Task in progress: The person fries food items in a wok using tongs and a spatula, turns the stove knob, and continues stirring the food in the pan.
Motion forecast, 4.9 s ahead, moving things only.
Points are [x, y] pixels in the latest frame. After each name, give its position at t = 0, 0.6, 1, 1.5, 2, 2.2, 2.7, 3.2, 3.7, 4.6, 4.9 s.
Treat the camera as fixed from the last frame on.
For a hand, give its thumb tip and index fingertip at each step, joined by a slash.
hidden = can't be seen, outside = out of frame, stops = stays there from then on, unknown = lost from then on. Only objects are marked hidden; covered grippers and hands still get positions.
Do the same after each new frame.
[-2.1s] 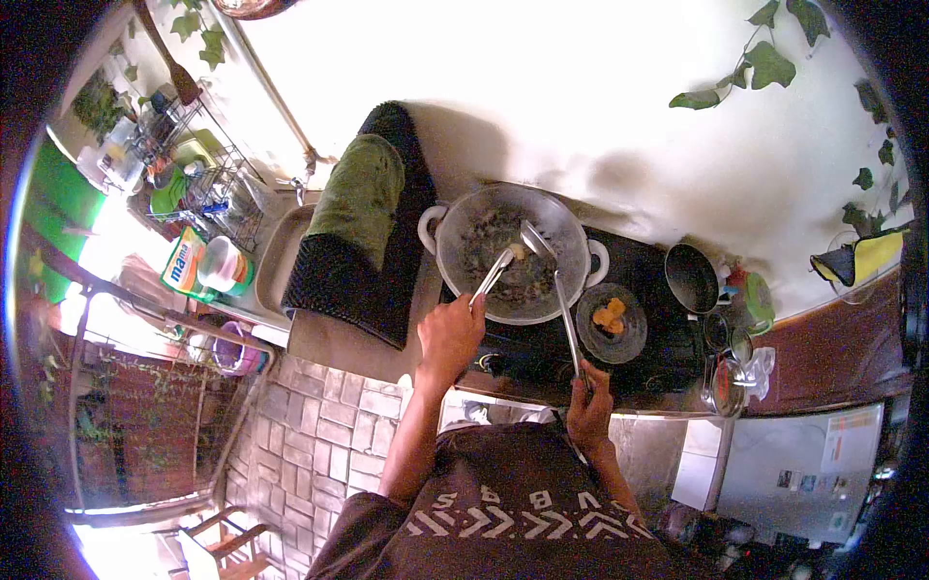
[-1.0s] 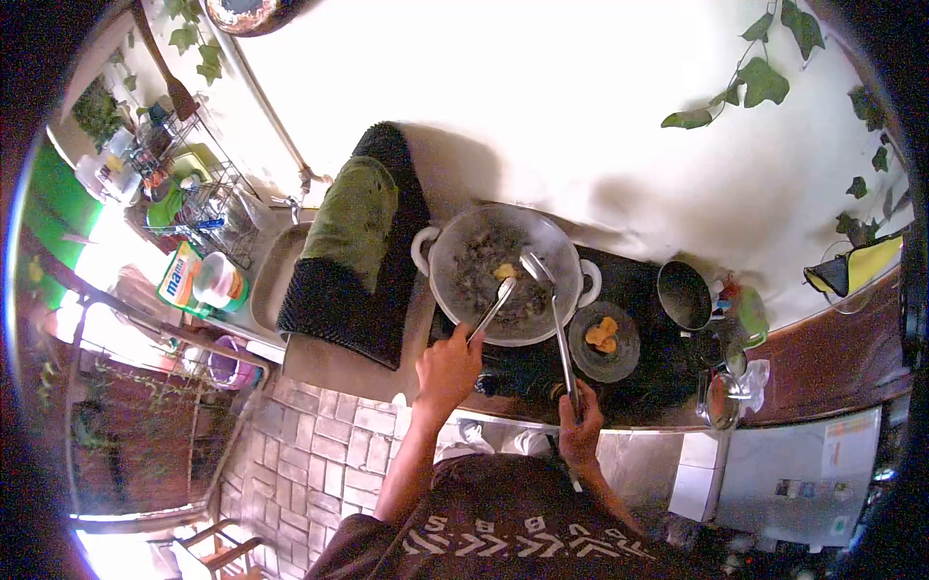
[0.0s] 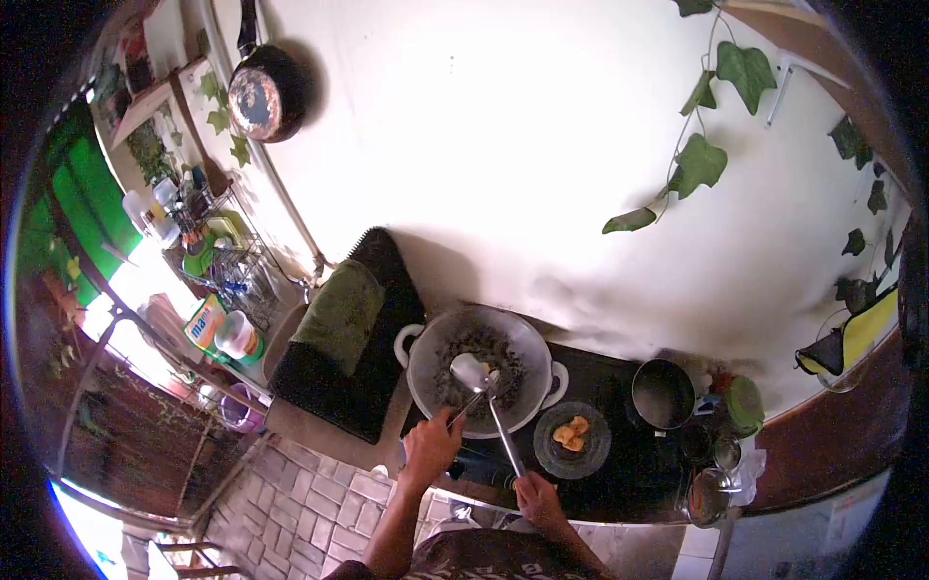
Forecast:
metal tongs: [470, 405] [465, 417] [451, 399] [431, 394] [440, 393] [436, 389] [438, 389] [434, 385] [447, 395] [446, 406] [456, 420]
long metal spatula: [496, 416] [519, 418] [526, 397] [489, 425] [506, 430] [517, 404] [517, 407] [514, 407] [499, 408] [506, 421] [523, 431]
left hand: [462, 418]/[452, 417] [459, 437]/[444, 439] [440, 419]/[425, 421] [418, 408]/[408, 409] [426, 407]/[415, 407] [425, 401]/[414, 401] [426, 405]/[414, 404] [418, 403]/[410, 401] [430, 412]/[419, 417] [434, 442]/[424, 437] [451, 456]/[438, 451]
right hand: [524, 473]/[521, 487] [530, 479]/[531, 492] [521, 470]/[524, 479] [495, 483]/[500, 495] [502, 476]/[505, 486] [510, 466]/[506, 479] [515, 468]/[509, 482] [510, 467]/[505, 483] [496, 473]/[498, 482] [518, 482]/[513, 495] [532, 490]/[528, 503]

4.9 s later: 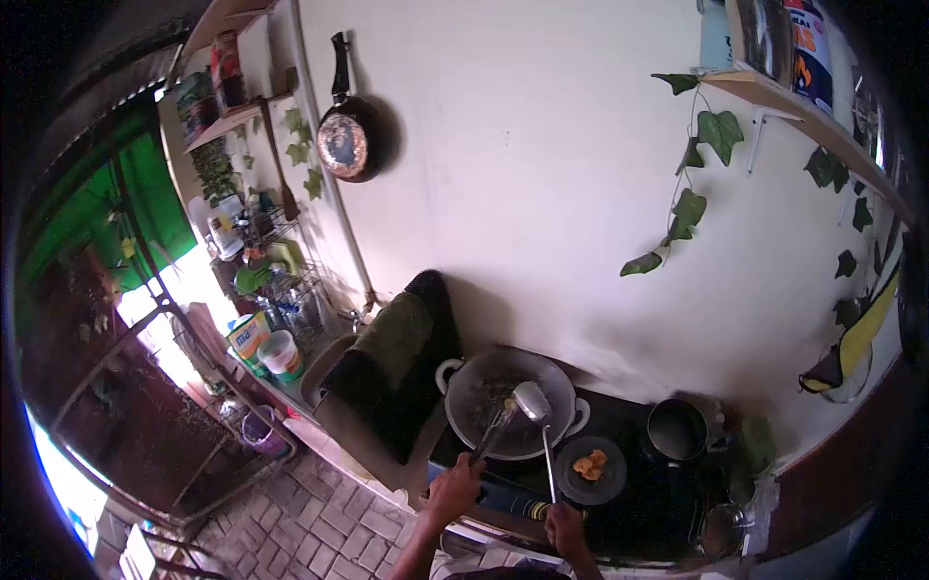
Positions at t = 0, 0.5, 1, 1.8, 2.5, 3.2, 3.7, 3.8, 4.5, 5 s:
metal tongs: [489, 434] [514, 427] [505, 422] [492, 428] [500, 431] [504, 432] [504, 442] [507, 439] [491, 437] [485, 432]
long metal spatula: [547, 449] [582, 444] [557, 442] [541, 448] [555, 451] [551, 454] [542, 462] [557, 459] [554, 445] [543, 441]
left hand: [481, 464]/[469, 462] [500, 454]/[486, 448] [495, 441]/[484, 436] [486, 445]/[476, 444] [486, 452]/[476, 452] [489, 450]/[486, 459] [490, 458]/[481, 461] [490, 460]/[482, 462] [477, 455]/[469, 455] [471, 452]/[462, 455]
right hand: [552, 504]/[547, 518] [580, 502]/[569, 520] [564, 498]/[559, 515] [551, 498]/[548, 515] [558, 504]/[555, 520] [558, 509]/[556, 524] [556, 514]/[554, 526] [559, 515]/[559, 523] [555, 498]/[552, 514] [549, 494]/[545, 511]

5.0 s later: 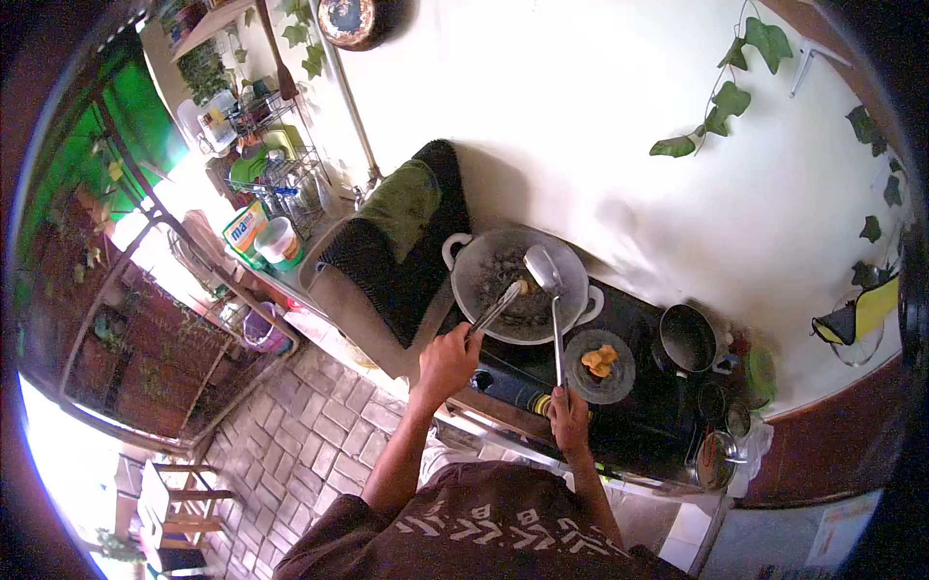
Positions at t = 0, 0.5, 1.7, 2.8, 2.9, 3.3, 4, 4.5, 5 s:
metal tongs: [495, 309] [508, 306] [482, 301] [493, 256] [491, 257] [488, 283] [466, 280] [475, 282] [457, 269]
long metal spatula: [556, 325] [573, 324] [569, 275] [594, 305] [598, 304] [573, 295] [562, 308] [540, 321] [542, 312]
golden food nugget: [521, 287] [518, 285] [518, 285] [518, 285] [518, 285] [518, 285] [518, 285] [501, 287] [498, 273]
left hand: [480, 331]/[469, 334] [491, 328]/[480, 331] [458, 332]/[454, 328] [486, 288]/[485, 296] [483, 286]/[482, 295] [469, 299]/[460, 301] [455, 290]/[444, 294] [466, 292]/[451, 299] [446, 280]/[433, 286]
right hand: [559, 386]/[553, 405] [571, 387]/[567, 404] [562, 327]/[549, 345] [589, 364]/[580, 385] [590, 361]/[580, 381] [569, 351]/[559, 367] [573, 346]/[581, 332] [558, 351]/[565, 343] [562, 352]/[565, 344]

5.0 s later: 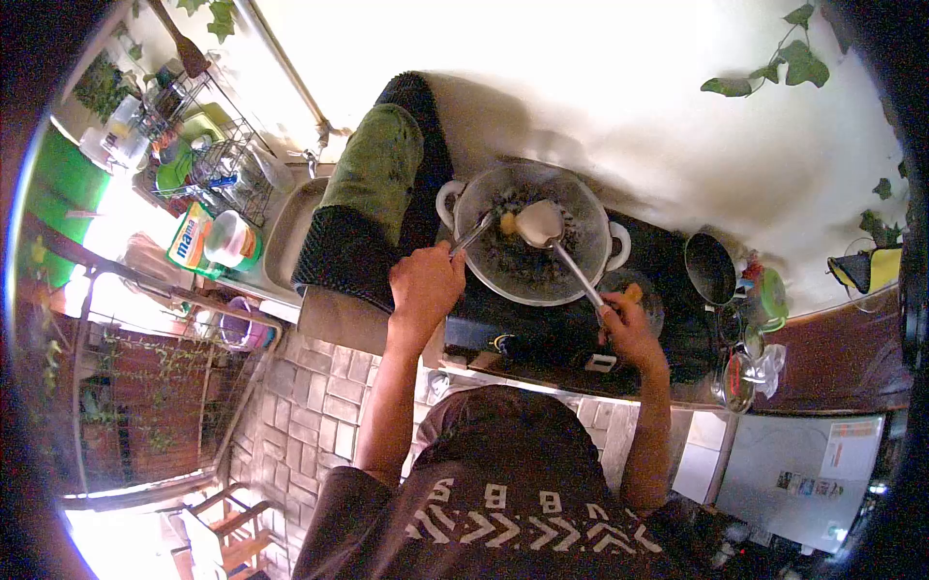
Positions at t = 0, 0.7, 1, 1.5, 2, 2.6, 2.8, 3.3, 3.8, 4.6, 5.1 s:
long metal spatula: [570, 264] [569, 257] [576, 264] [577, 268] [589, 260] [568, 272] [571, 259] [582, 239] [581, 272] [577, 243] [605, 246]
right hand: [602, 310]/[600, 297] [594, 300]/[598, 289] [603, 303]/[609, 292] [605, 303]/[611, 290] [607, 303]/[609, 290] [599, 308]/[594, 294] [605, 296]/[601, 282] [603, 285]/[605, 267] [609, 306]/[610, 290] [608, 292]/[609, 276] [626, 293]/[625, 277]

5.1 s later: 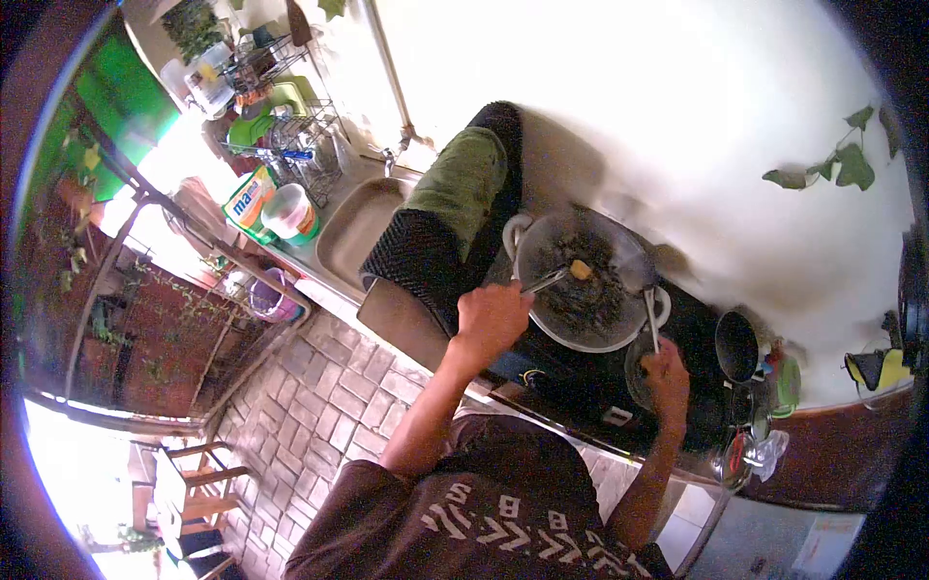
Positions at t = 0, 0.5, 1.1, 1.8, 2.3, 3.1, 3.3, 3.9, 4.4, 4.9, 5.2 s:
metal tongs: [543, 281] [537, 279] [535, 281] [546, 284] [538, 282] [545, 276] [544, 272] [563, 284] [569, 291] [589, 288] [563, 271]
long metal spatula: [649, 307] [643, 309] [627, 309] [621, 300] [634, 308] [618, 312] [638, 306] [637, 319] [643, 325] [646, 332] [649, 337]
golden food nugget: [581, 270] [581, 270] [565, 272] [580, 271] [582, 271] [578, 271] [578, 271] [592, 288] [598, 291] [603, 291] [607, 298]
left hand: [530, 298]/[511, 300] [520, 295]/[502, 297] [516, 297]/[496, 300] [531, 296]/[511, 297] [524, 294]/[505, 295] [530, 288]/[511, 289] [531, 283]/[510, 286] [542, 287]/[536, 285] [544, 298]/[540, 300] [571, 292]/[564, 291] [552, 271]/[537, 268]
right hand: [658, 354]/[660, 340] [651, 352]/[655, 336] [640, 352]/[645, 336] [633, 354]/[637, 334] [642, 353]/[648, 336] [633, 355]/[638, 341] [642, 352]/[646, 340] [645, 361]/[650, 348] [653, 371]/[656, 357] [650, 379]/[656, 364] [652, 384]/[656, 368]

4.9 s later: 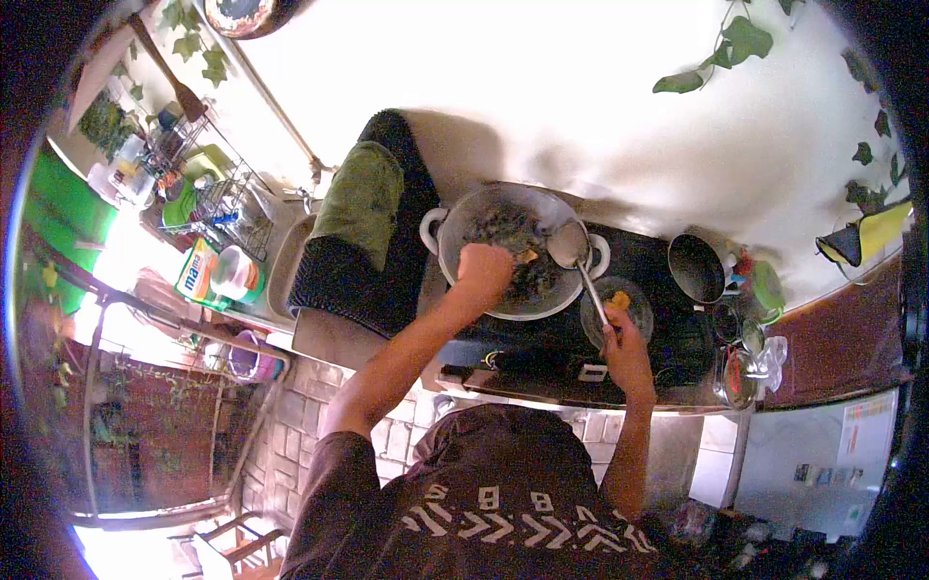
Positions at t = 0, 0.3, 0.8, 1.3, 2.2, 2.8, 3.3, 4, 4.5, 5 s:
metal tongs: [517, 257] [484, 249] [490, 260] [497, 267] [488, 260] [471, 269] [486, 266] [499, 267] stops
long metal spatula: [588, 281] [589, 286] [585, 280] [570, 285] [569, 280] [547, 301] [570, 276] [586, 275] [582, 277] [576, 281]
golden food nugget: [528, 255] [535, 261] [535, 261] [521, 259] [531, 246] [500, 256] stops
left hand: [500, 266]/[494, 267] [472, 252]/[458, 254] [474, 268]/[459, 270] [477, 283]/[473, 282] [463, 279]/[460, 278] [449, 284]/[439, 290] [467, 283]/[463, 283] [481, 279]/[476, 278] [483, 266]/[477, 267] [479, 274]/[473, 275]
right hand: [608, 326]/[609, 310] [608, 330]/[607, 313] [605, 323]/[607, 305] [593, 317]/[594, 303] [592, 321]/[592, 304] [580, 351]/[578, 333] [593, 303]/[595, 289] [605, 301]/[604, 290] [606, 297]/[602, 289] [603, 303]/[599, 292]

